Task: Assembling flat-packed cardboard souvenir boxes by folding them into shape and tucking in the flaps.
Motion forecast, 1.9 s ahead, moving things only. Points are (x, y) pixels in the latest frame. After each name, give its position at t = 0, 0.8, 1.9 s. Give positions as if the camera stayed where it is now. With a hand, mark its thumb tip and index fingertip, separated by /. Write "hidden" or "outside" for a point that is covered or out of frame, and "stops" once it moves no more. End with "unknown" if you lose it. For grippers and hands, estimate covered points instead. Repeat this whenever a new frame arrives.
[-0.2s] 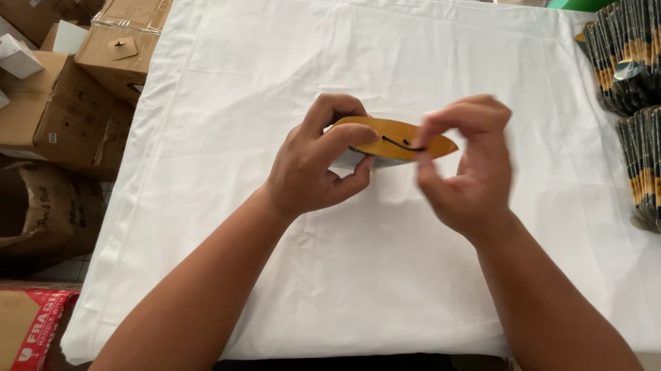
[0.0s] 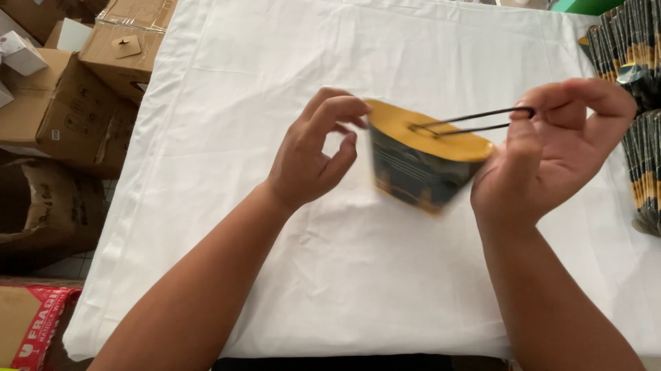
dark green and yellow souvenir box with cord handle: (423, 157) (403, 150) (251, 44)
left hand: (348, 132)/(366, 113) (404, 232)/(403, 118) (222, 55)/(232, 62)
right hand: (526, 120)/(567, 94) (509, 194)/(444, 99) (407, 122)/(384, 147)

